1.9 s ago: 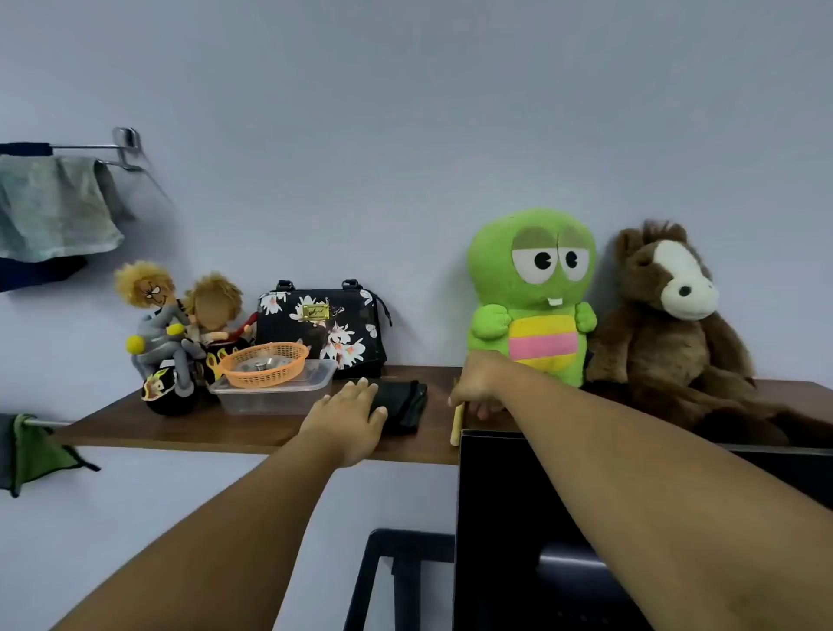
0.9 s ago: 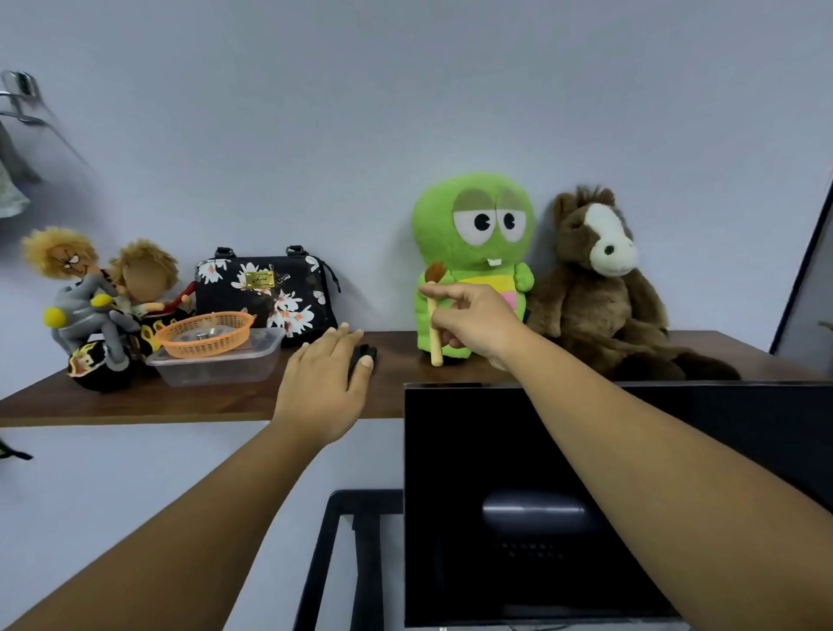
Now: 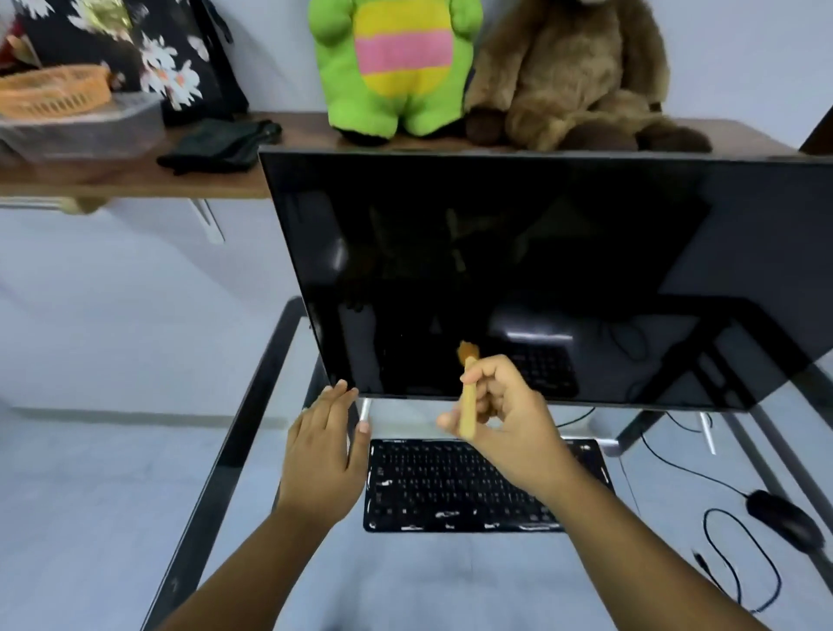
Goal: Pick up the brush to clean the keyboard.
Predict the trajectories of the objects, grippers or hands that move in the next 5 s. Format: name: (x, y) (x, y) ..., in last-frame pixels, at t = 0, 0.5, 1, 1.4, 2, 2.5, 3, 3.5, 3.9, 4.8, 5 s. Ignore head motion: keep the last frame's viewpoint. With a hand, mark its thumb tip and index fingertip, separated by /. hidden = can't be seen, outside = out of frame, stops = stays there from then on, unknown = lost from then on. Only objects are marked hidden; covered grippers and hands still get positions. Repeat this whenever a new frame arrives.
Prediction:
wooden-handled brush: (469, 390) (435, 456) (403, 454) (418, 453) (452, 452) (502, 456) (532, 458) (589, 468) (607, 471) (607, 466) (524, 460)
left hand: (363, 420)/(356, 390) (340, 476)/(334, 442) (344, 490)/(339, 452) (346, 489)/(340, 453) (380, 481)/(377, 445) (413, 495)/(410, 458) (441, 488)/(429, 452) (488, 500)/(473, 457) (497, 498)/(478, 457) (461, 493)/(443, 452) (421, 491)/(394, 447)
right hand: (439, 419)/(464, 387) (428, 460)/(428, 457) (413, 456)/(404, 453) (419, 459)/(410, 451) (457, 457)/(448, 447) (504, 465)/(497, 451) (536, 467)/(526, 453) (595, 476)/(585, 465) (611, 483)/(601, 469) (605, 477)/(605, 465) (523, 465)/(530, 467)

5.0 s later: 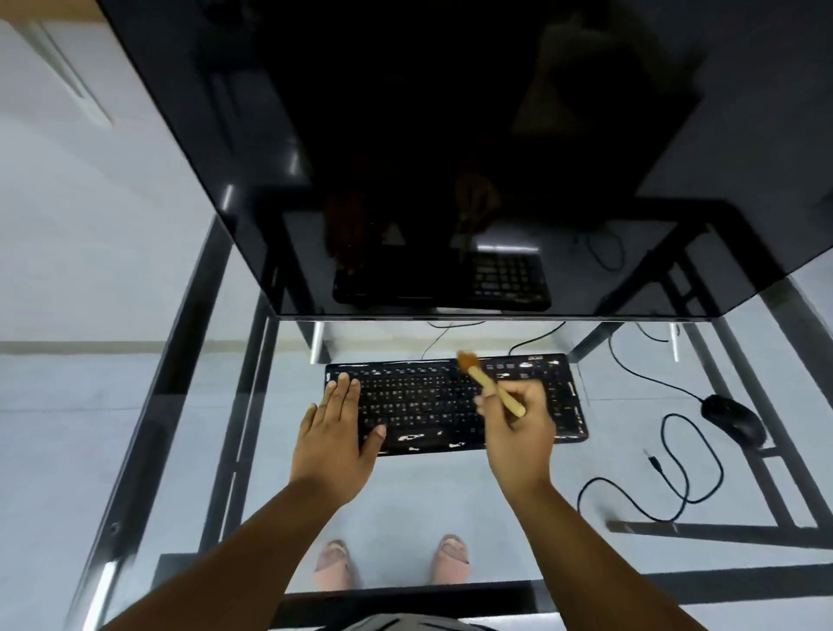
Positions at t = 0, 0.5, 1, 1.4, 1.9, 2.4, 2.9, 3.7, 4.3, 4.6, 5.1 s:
wooden-handled brush: (492, 385) (370, 397) (392, 395) (394, 415) (429, 404) (451, 405) (499, 408) (578, 407) (572, 423) (588, 423) (434, 427)
left hand: (381, 420)/(351, 376) (338, 470)/(295, 399) (336, 470)/(297, 401) (347, 476)/(339, 417) (353, 473)/(343, 420) (392, 465)/(378, 404) (416, 452)/(395, 403) (462, 444)/(440, 394) (465, 444)/(439, 395) (451, 450)/(425, 401) (358, 469)/(316, 411)
right hand: (491, 390)/(499, 392) (377, 391)/(368, 393) (399, 399)/(392, 393) (403, 417)/(393, 410) (432, 412)/(426, 402) (455, 415)/(447, 402) (501, 418)/(494, 402) (579, 419)/(574, 402) (578, 436)/(572, 421) (588, 437)/(585, 420) (435, 428)/(447, 436)

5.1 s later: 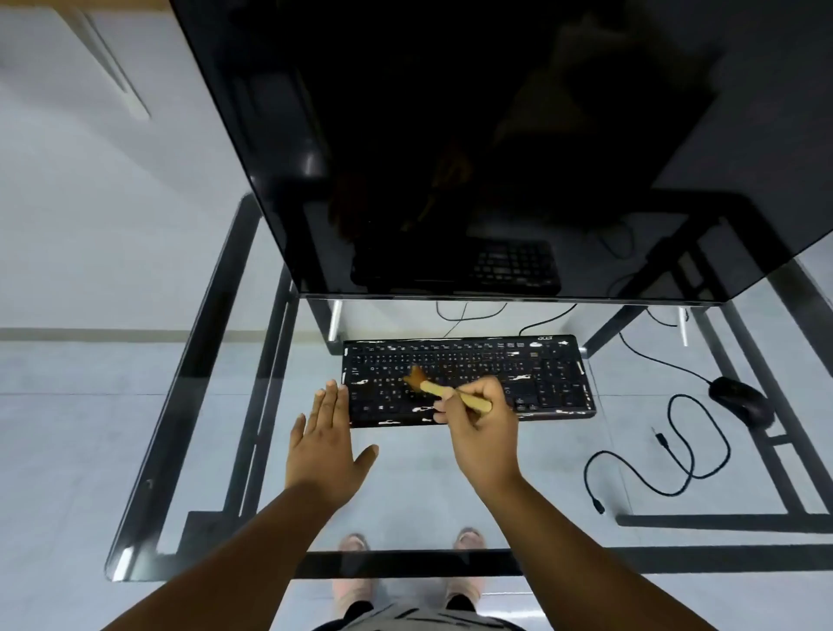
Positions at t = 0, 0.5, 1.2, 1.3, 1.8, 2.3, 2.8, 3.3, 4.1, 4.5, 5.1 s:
wooden-handled brush: (448, 393) (411, 389) (387, 410) (376, 421) (416, 403) (449, 397) (476, 408) (505, 414) (575, 414) (620, 398) (624, 397)
left hand: (375, 435)/(336, 380) (360, 459)/(324, 395) (352, 462)/(323, 398) (352, 462)/(323, 398) (363, 446)/(341, 388) (383, 448)/(372, 393) (413, 442)/(398, 386) (433, 435)/(417, 380) (478, 434)/(458, 379) (489, 429)/(468, 377) (489, 427)/(467, 377)
right hand: (449, 393)/(459, 401) (427, 381)/(431, 395) (404, 410)/(403, 414) (393, 419)/(393, 422) (430, 405)/(430, 406) (456, 400)/(454, 399) (482, 411)/(481, 408) (510, 419)/(508, 415) (573, 420)/(571, 418) (607, 406)/(604, 403) (607, 408)/(604, 400)

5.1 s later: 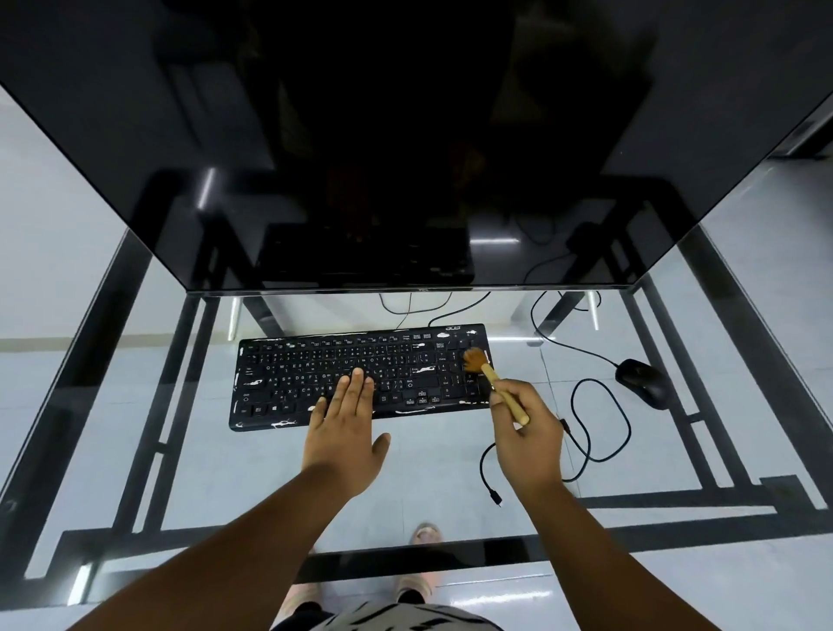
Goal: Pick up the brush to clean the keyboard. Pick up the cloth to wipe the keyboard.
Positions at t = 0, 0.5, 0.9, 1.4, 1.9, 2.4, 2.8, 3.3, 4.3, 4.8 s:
wooden-handled brush: (497, 385) (394, 410) (317, 450) (308, 459) stops
dark cloth: hidden hidden hidden hidden outside outside outside outside outside (298, 292)
left hand: (386, 423)/(364, 372) (282, 418)/(269, 375) (222, 429)/(210, 387) (208, 420)/(195, 378) outside outside outside outside outside (192, 336)/(193, 313)
right hand: (497, 397)/(492, 389) (414, 424)/(407, 405) (341, 455)/(320, 445) (313, 451)/(304, 434) (71, 252)/(68, 191) outside outside outside outside (309, 327)/(289, 281)

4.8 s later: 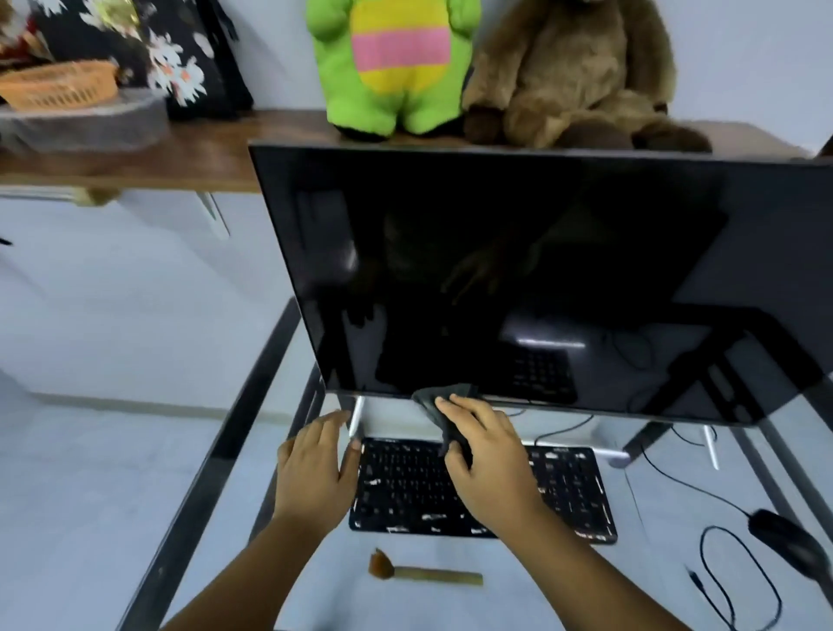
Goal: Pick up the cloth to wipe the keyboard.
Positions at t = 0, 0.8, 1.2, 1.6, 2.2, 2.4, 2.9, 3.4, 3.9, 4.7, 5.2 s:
dark cloth: (445, 410) (451, 447) (429, 440) (414, 434) (400, 427) (402, 429) (423, 431) (411, 430) (387, 441) (376, 451) (371, 464)
left hand: (354, 438)/(349, 416) (357, 495)/(359, 457) (363, 491)/(369, 456) (361, 490)/(369, 455) (360, 491)/(369, 457) (358, 489)/(368, 456) (356, 492)/(366, 455) (341, 470)/(348, 431) (333, 460)/(360, 426) (329, 466)/(357, 425) (323, 473)/(360, 431)
right hand: (454, 443)/(441, 400) (451, 475)/(444, 437) (427, 463)/(417, 433) (420, 463)/(398, 429) (401, 457)/(381, 419) (412, 460)/(384, 426) (429, 457)/(403, 431) (416, 456)/(393, 431) (391, 473)/(369, 433) (392, 481)/(360, 451) (392, 491)/(352, 471)

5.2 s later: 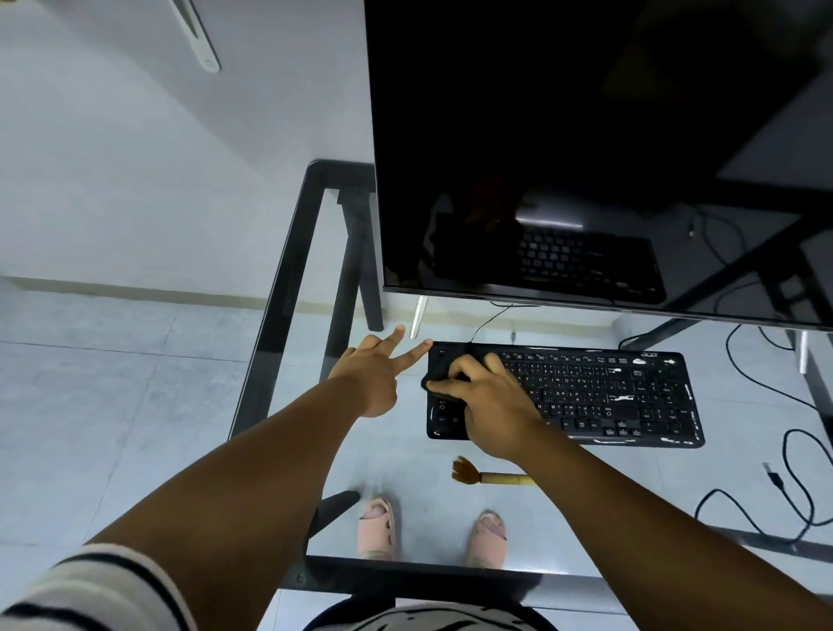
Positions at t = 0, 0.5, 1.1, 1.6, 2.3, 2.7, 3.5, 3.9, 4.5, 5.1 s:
dark cloth: (446, 371) (441, 401) (455, 407) (452, 404) (468, 396) (474, 381) (459, 416) (484, 413) (470, 419) (555, 425)
left hand: (388, 378)/(429, 334) (384, 379)/(430, 334) (386, 384)/(426, 337) (386, 384)/(424, 341) (397, 399)/(404, 352) (424, 425)/(407, 358) (416, 443)/(406, 361) (423, 421)/(420, 367) (429, 422)/(428, 371) (431, 423)/(426, 370)
right hand: (476, 400)/(428, 379) (475, 420)/(426, 418) (493, 423)/(448, 437) (489, 434)/(467, 449) (501, 418)/(458, 412) (500, 409)/(459, 389) (490, 432)/(451, 440) (513, 441)/(479, 433) (489, 449)/(464, 451) (582, 446)/(550, 450)

